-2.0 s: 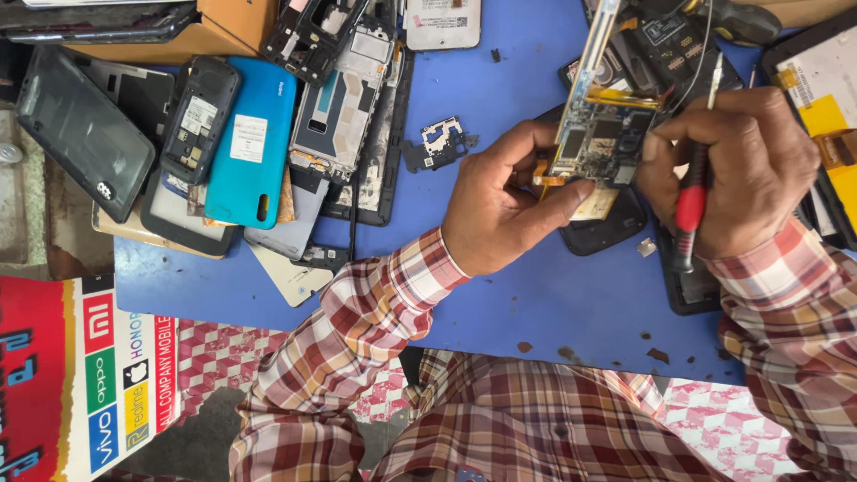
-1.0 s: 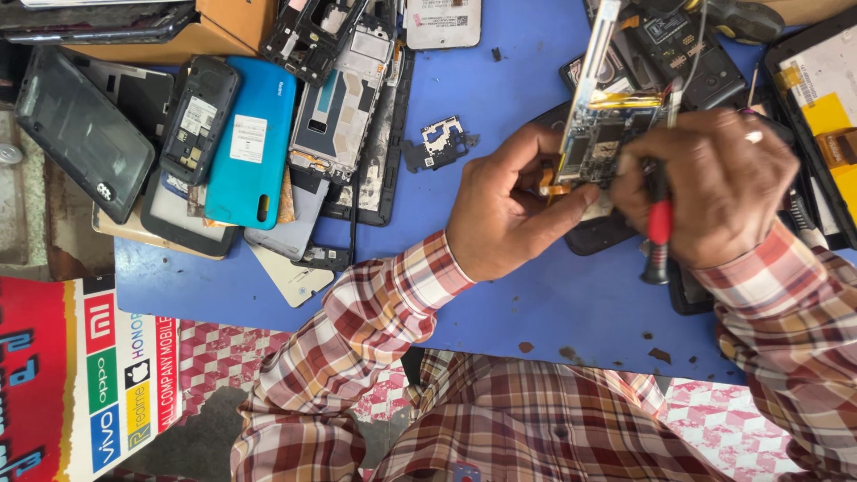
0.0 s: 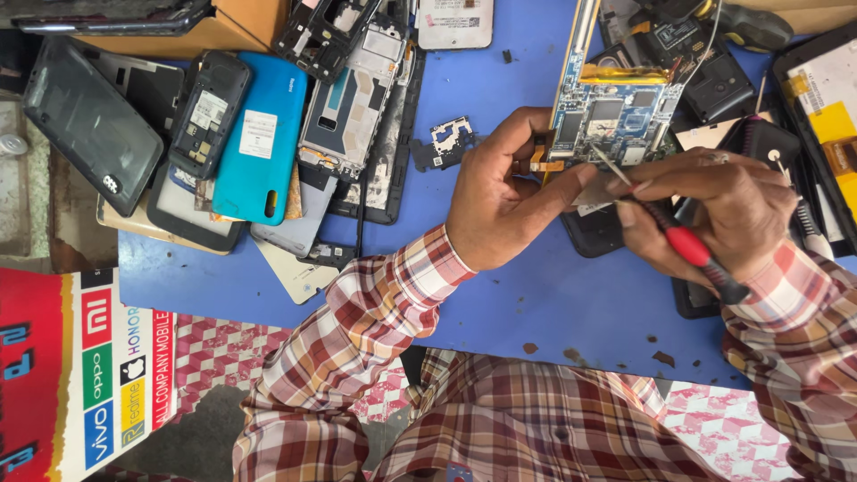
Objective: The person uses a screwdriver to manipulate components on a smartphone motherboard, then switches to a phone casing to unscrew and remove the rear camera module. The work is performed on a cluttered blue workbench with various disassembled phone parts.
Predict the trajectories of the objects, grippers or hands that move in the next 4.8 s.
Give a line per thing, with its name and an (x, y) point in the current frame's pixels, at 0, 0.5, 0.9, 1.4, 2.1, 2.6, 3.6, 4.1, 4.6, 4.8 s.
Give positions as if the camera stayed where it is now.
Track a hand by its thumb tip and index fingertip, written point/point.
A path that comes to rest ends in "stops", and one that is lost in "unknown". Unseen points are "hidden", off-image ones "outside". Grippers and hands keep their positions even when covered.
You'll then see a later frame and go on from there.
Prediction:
blue circuit board with attached battery: (613, 118) (605, 117) (592, 112) (602, 114) (596, 112) (599, 112) (606, 120) (604, 120) (619, 144) (620, 148)
red and black screwdriver: (669, 228) (670, 223) (693, 200) (687, 212) (693, 218) (705, 201) (683, 215) (691, 218) (668, 203) (661, 209)
left hand: (587, 170)/(578, 134) (579, 170)/(570, 137) (574, 159)/(566, 126) (576, 167)/(569, 134) (573, 160)/(566, 127) (574, 160)/(564, 136) (577, 169)/(570, 133) (579, 167)/(569, 141) (604, 204)/(593, 159) (605, 211)/(595, 168)
right hand: (623, 207)/(659, 185) (616, 201)/(662, 183) (644, 171)/(687, 154) (634, 186)/(671, 165) (678, 171)/(709, 147) (666, 166)/(700, 150) (630, 189)/(664, 171) (644, 193)/(674, 171) (623, 163)/(633, 149) (628, 169)/(640, 154)

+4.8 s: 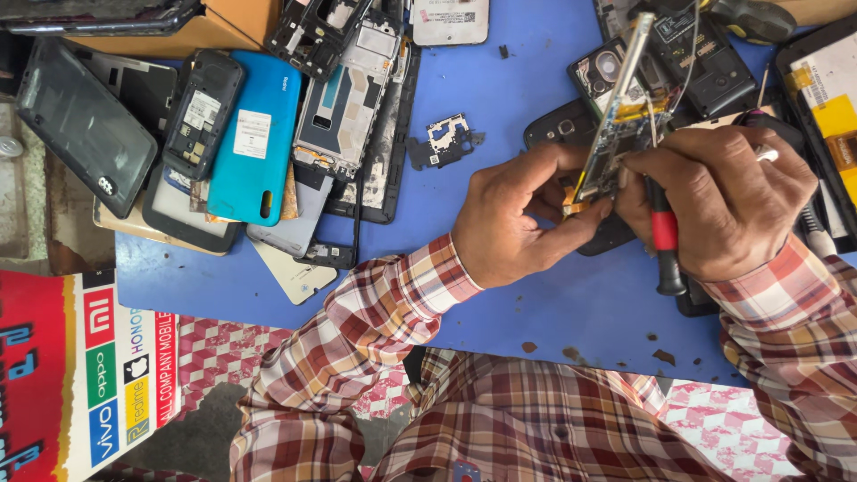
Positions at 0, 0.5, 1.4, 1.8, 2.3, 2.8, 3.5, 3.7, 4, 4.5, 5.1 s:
blue circuit board with attached battery: (619, 145) (620, 130) (631, 147) (630, 144) (627, 143) (617, 128) (596, 109) stops
red and black screwdriver: (660, 206) (782, 188) (701, 154) (706, 154) (708, 156) (712, 150) (675, 208) (681, 210) (683, 206) (690, 204) (681, 206)
left hand: (603, 209)/(593, 164) (589, 182)/(581, 144) (595, 197)/(599, 162) (591, 191)/(589, 157) (598, 195)/(584, 160) (593, 184)/(580, 151) (577, 164)/(567, 124) (575, 159)/(564, 122) stops
right hand: (626, 166)/(638, 150) (720, 122)/(740, 124) (625, 167)/(679, 112) (632, 163)/(682, 114) (634, 155)/(686, 114) (659, 148)/(694, 111) (626, 183)/(657, 164) (629, 187)/(652, 158) (637, 175)/(667, 159) stops

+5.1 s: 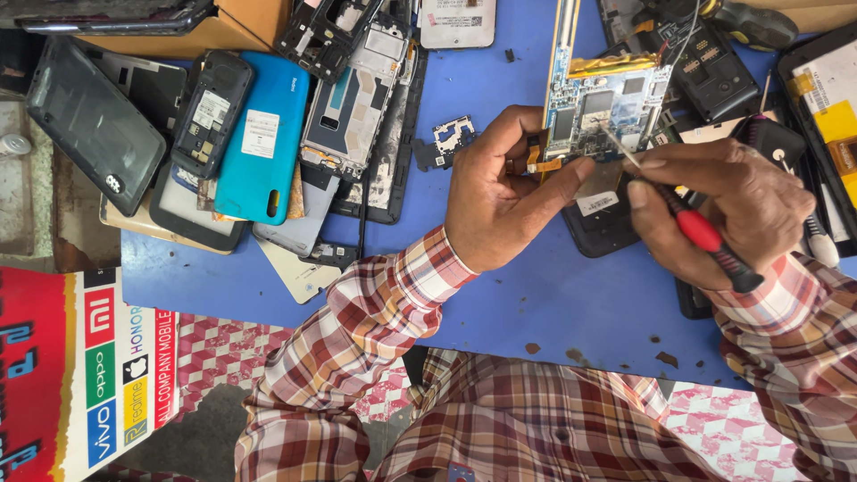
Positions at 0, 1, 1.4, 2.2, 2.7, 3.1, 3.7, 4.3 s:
blue circuit board with attached battery: (604, 112) (618, 137) (621, 146) (599, 105) (596, 101) (610, 122) (584, 140) (591, 130)
red and black screwdriver: (683, 212) (671, 198) (662, 204) (785, 149) (705, 169) (698, 175) (672, 187) (686, 177)
left hand: (585, 162)/(572, 132) (600, 192)/(589, 150) (607, 205)/(595, 160) (572, 160)/(566, 128) (567, 160)/(563, 113) (582, 171)/(572, 125) (573, 158)/(547, 72) (562, 141)/(533, 46)
right hand: (644, 185)/(671, 162) (628, 163)/(641, 150) (626, 160)/(640, 155) (748, 122)/(750, 116) (657, 159)/(658, 134) (645, 159)/(641, 161) (620, 172)/(617, 166) (631, 161)/(626, 160)

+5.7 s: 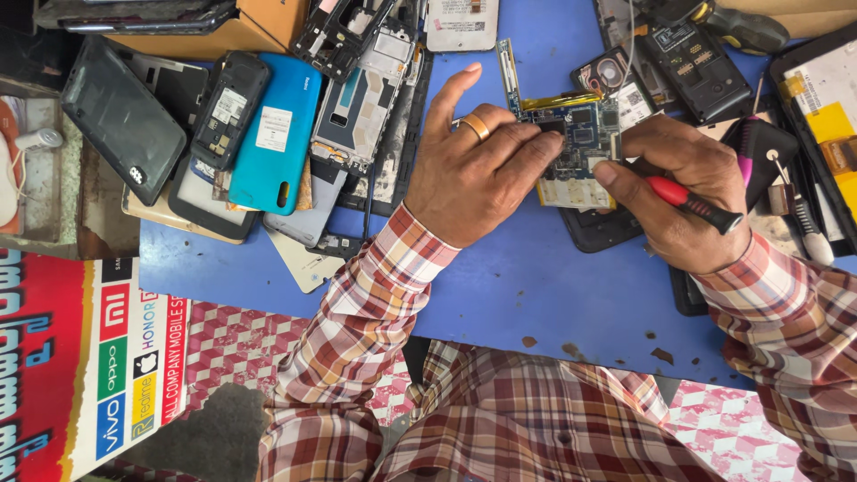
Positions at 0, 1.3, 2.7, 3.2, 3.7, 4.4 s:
blue circuit board with attached battery: (573, 137) (586, 113) (586, 111) (595, 113) stops
red and black screwdriver: (656, 183) (721, 152) (694, 193) (696, 195) (693, 197) (692, 203)
left hand: (539, 150)/(551, 136) (556, 150)/(568, 111) (564, 150)/(570, 106) (573, 158)/(578, 111) stops
right hand: (599, 173)/(617, 170) (675, 124)/(669, 110) (647, 165)/(656, 149) (646, 163)/(657, 147) (646, 167)/(656, 154) (645, 173)/(655, 160)

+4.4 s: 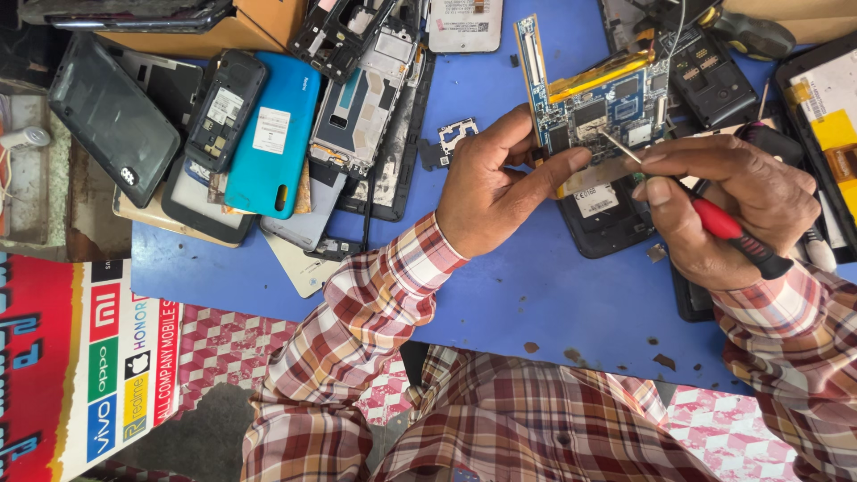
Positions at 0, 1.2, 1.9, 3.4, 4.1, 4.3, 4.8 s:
blue circuit board with attached battery: (601, 114) (604, 117) (614, 140) (610, 127) (601, 132) (598, 133) (617, 120)
red and black screwdriver: (698, 205) (765, 193) (671, 196) (681, 185) (663, 196) (657, 198) (687, 184)
left hand: (582, 161)/(582, 114) (581, 159)/(583, 123) (601, 188)/(595, 147) (581, 161)/(561, 69) (561, 147)/(554, 126) (560, 147)/(550, 129) (546, 139)/(518, 67)
right hand: (651, 174)/(661, 162) (723, 146)/(712, 136) (629, 163)/(640, 148) (628, 168)/(616, 144) (607, 178)/(607, 147) (595, 177)/(592, 146) (626, 154)/(609, 141)

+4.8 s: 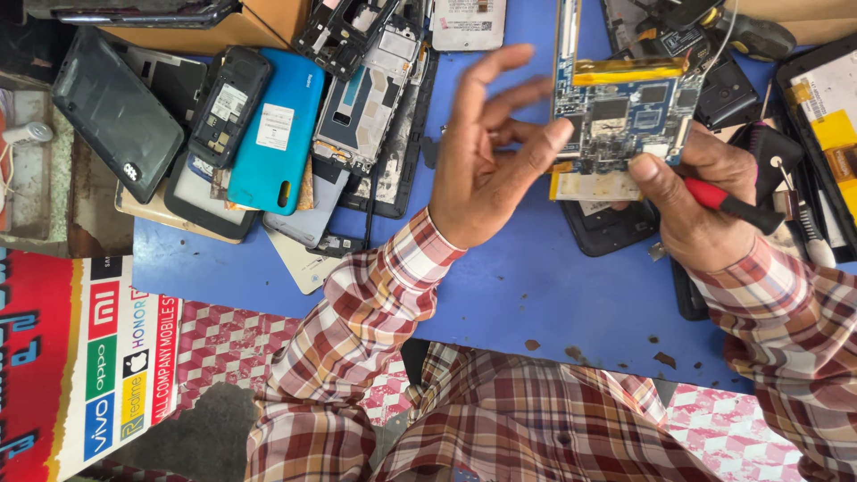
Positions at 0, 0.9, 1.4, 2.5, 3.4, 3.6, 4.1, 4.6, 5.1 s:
blue circuit board with attached battery: (620, 120) (605, 107) (610, 113) (597, 100) (595, 119) (594, 123) (597, 134) (593, 145) (595, 130)
red and black screwdriver: (690, 185) (693, 190) (698, 183) (790, 156) (677, 171) (671, 177) (660, 185) (677, 183) (686, 171)
left hand: (550, 138)/(522, 67) (568, 144)/(571, 126) (570, 148)/(573, 132) (555, 128)/(567, 113) (562, 136)/(577, 99) (587, 162)/(583, 94) (588, 176)/(582, 102) (593, 165)/(587, 119) (583, 151)/(587, 132)
right hand: (629, 154)/(612, 142) (650, 177)/(662, 149) (654, 164)/(658, 146) (754, 117)/(756, 100) (626, 168)/(636, 149) (616, 179)/(629, 164) (611, 194)/(615, 162) (630, 184)/(650, 165) (631, 171)/(645, 153)

